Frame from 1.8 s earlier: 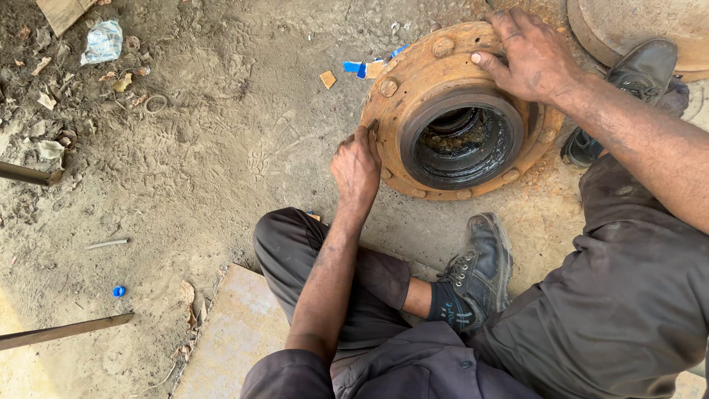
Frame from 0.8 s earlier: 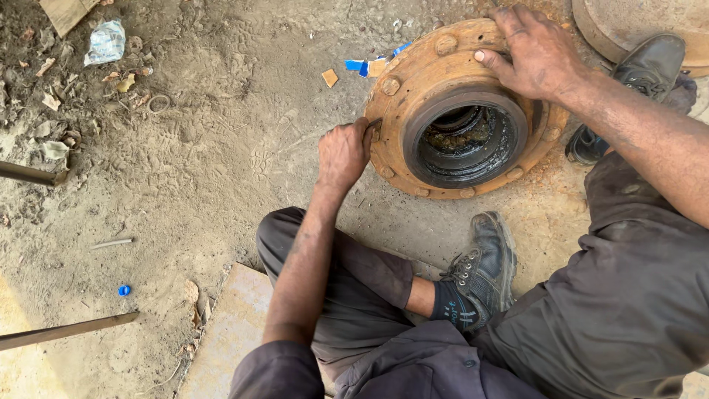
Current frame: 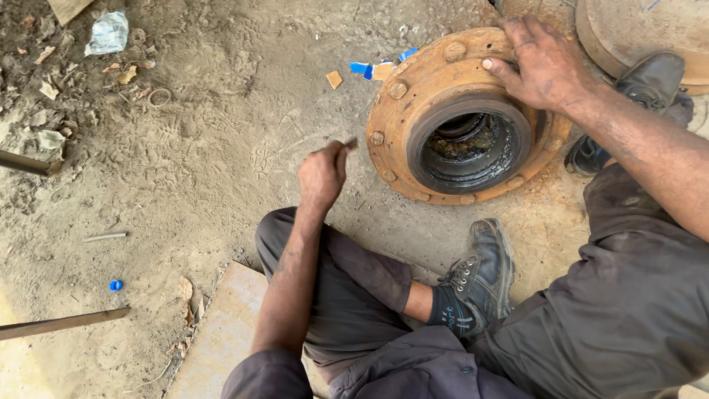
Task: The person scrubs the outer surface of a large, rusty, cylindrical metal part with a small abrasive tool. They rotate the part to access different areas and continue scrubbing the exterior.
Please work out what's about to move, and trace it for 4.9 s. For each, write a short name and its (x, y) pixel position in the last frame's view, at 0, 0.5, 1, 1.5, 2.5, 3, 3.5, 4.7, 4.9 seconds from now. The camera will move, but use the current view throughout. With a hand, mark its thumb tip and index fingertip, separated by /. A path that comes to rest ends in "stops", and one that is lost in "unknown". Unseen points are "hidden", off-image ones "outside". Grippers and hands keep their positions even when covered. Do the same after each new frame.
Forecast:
large rusty metal wheel hub: (468, 119) (469, 117) (471, 119) (469, 117) (468, 120) (463, 118) (463, 115) (452, 114) (451, 112)
small flat abrasive scraper: (349, 145) (367, 128) (352, 137) (406, 78) (431, 65) (428, 63) (403, 75) (424, 45) (455, 24)
left hand: (347, 145)/(347, 146) (363, 133)/(354, 138) (349, 141)/(347, 144) (401, 90)/(393, 93) (428, 75)/(419, 73) (426, 73)/(417, 70) (407, 86)/(401, 81) (419, 58)/(423, 73) (451, 44)/(454, 63)
right hand: (491, 63)/(508, 17) (493, 63)/(509, 19) (491, 65)/(508, 18) (487, 62)/(503, 17) (486, 64)/(501, 16) (482, 62)/(500, 13) (484, 62)/(501, 13) (485, 45)/(500, 6) (468, 42)/(456, 49)

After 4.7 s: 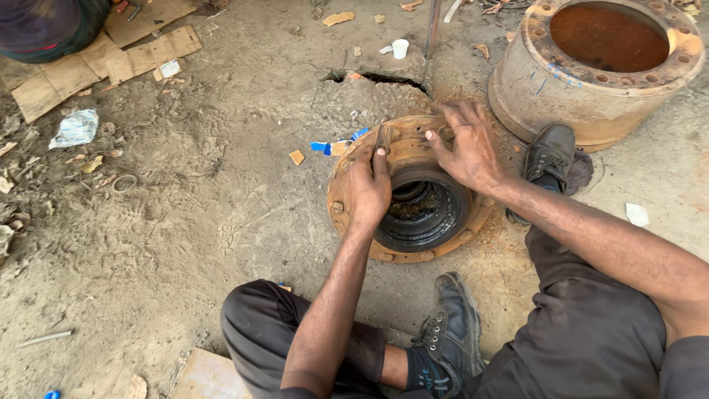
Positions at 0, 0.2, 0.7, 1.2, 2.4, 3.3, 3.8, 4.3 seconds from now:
small flat abrasive scraper: (382, 141) (404, 125) (451, 106) (461, 116) (459, 113) (461, 113) (469, 117) (457, 116)
left hand: (379, 150)/(385, 161) (403, 140)/(408, 152) (405, 126)/(397, 136) (413, 120)/(404, 122) (406, 117)/(398, 117) stops
right hand: (429, 138)/(436, 112) (416, 138)/(408, 142) (448, 117)/(436, 124) (463, 120)/(458, 129) (468, 116)/(463, 123) (468, 116)/(467, 121) (474, 119)/(482, 115) (467, 109)/(470, 118)

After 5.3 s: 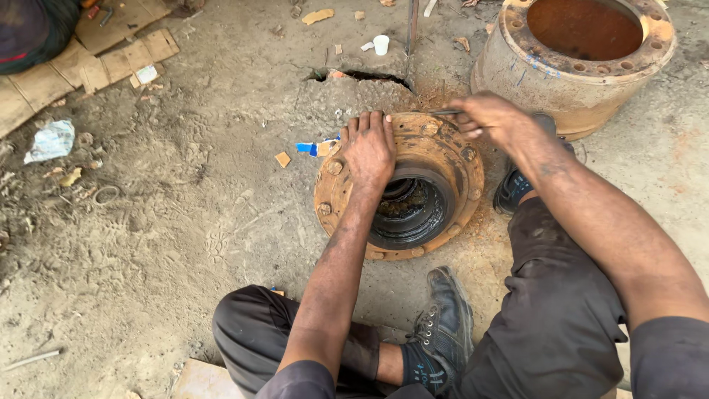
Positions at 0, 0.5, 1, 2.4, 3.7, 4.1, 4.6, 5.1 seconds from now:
small flat abrasive scraper: (445, 112) (453, 116) (460, 114) (467, 126) (426, 107) (444, 113) (458, 119) (422, 107)
right hand: (455, 103)/(445, 113) (461, 107)/(454, 118) (461, 106)/(453, 118) (471, 123)/(469, 133) (433, 108)/(438, 111) (446, 109)/(451, 116) (459, 119)/(460, 127) (427, 108)/(430, 105)

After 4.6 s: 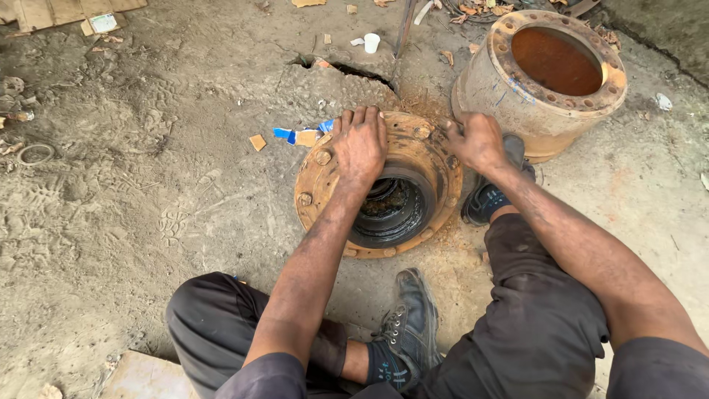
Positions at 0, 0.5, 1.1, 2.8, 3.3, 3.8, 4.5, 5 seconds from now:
large rusty metal wheel hub: (380, 186) (382, 185) (387, 188) hidden hidden (400, 154) (419, 181) (415, 182)
small flat abrasive scraper: (449, 125) (416, 109) (423, 109) hidden hidden hidden (474, 155) (463, 145)
right hand: (450, 125)/(450, 134) (422, 110)/(424, 108) (426, 113)/(430, 115) (549, 136)/(541, 150) (560, 129)/(553, 143) (493, 163)/(489, 173) (485, 164)/(480, 166) (466, 151)/(471, 143)

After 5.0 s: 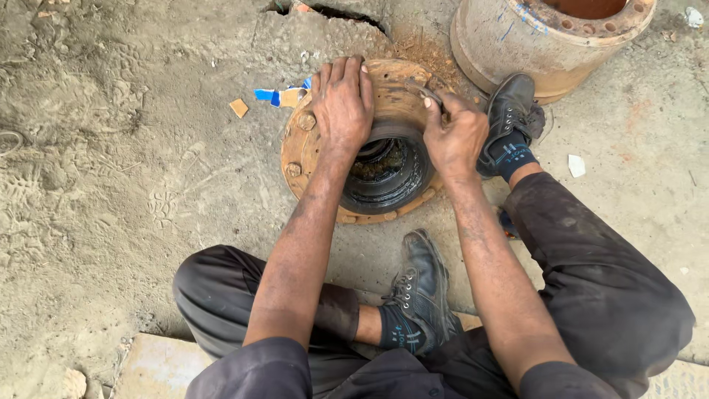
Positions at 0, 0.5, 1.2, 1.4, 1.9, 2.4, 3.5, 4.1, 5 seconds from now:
large rusty metal wheel hub: (371, 143) (376, 146) (379, 147) (383, 145) (386, 145) (385, 148) (393, 149) (380, 157) (374, 137)
small flat abrasive scraper: (423, 93) (435, 106) (442, 127) (427, 119) (437, 121) (448, 126) (438, 132) (470, 142) (477, 126)
left hand: (363, 73)/(358, 60) (363, 73)/(359, 62) (361, 75)/(354, 64) (362, 75)/(357, 65) (362, 76)/(356, 65) (362, 78)/(356, 67) (368, 77)/(361, 64) (403, 71)/(382, 87) (384, 70)/(366, 75)
right hand: (427, 100)/(433, 90) (440, 119)/(444, 110) (444, 129)/(449, 120) (434, 128)/(440, 119) (441, 125)/(445, 121) (448, 126)/(455, 123) (450, 139)/(455, 133) (472, 149)/(464, 145) (481, 130)/(468, 131)

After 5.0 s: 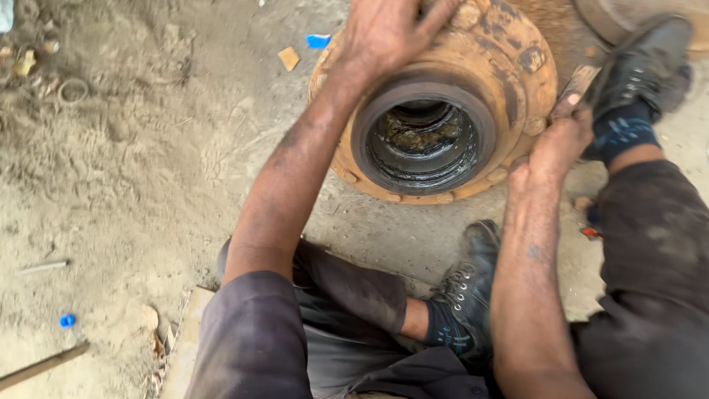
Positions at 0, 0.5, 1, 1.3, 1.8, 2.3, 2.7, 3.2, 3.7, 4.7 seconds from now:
large rusty metal wheel hub: (430, 98) (393, 77) (401, 71) (397, 82) (397, 88) (391, 92) (394, 94) (395, 92) (396, 91) (384, 95)
small flat abrasive scraper: (577, 86) (512, 39) outside outside outside outside outside outside (498, 47) (500, 19)
left hand: (452, 7)/(428, 14) (308, 1)/(309, 16) (299, 62)/(309, 78) (271, 92)/(289, 102) (269, 95)/(287, 119) (269, 96)/(285, 111) stops
right hand: (581, 93)/(562, 93) outside unknown

